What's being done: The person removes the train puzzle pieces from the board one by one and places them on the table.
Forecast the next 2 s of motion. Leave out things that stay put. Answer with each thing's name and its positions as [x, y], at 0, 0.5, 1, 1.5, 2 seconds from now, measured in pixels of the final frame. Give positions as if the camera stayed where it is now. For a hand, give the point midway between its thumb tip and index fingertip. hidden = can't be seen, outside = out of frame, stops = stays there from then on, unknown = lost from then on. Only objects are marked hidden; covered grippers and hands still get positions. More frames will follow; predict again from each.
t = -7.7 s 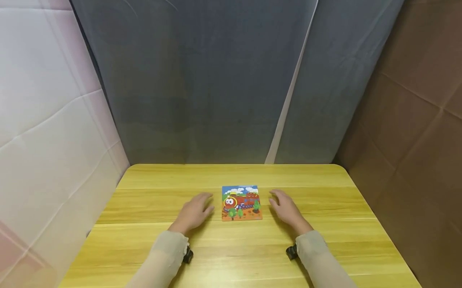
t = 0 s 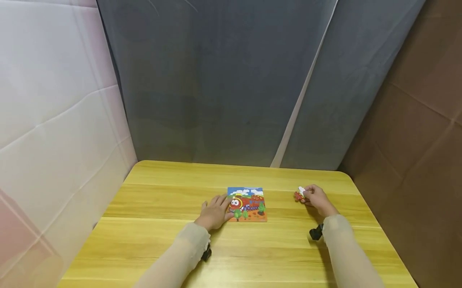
red puzzle piece with white cloud: [300, 194] [310, 198] [310, 197] [311, 199] hidden
right hand: [293, 191] [303, 194] [304, 197] [305, 198] [288, 187]

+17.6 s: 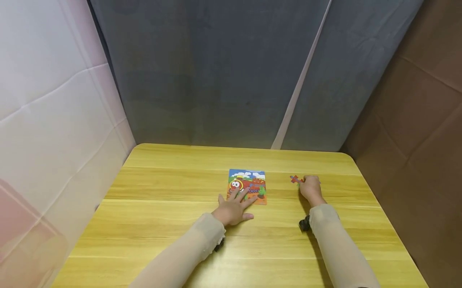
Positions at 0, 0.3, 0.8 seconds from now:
right hand: [290, 179] [291, 178] [274, 176]

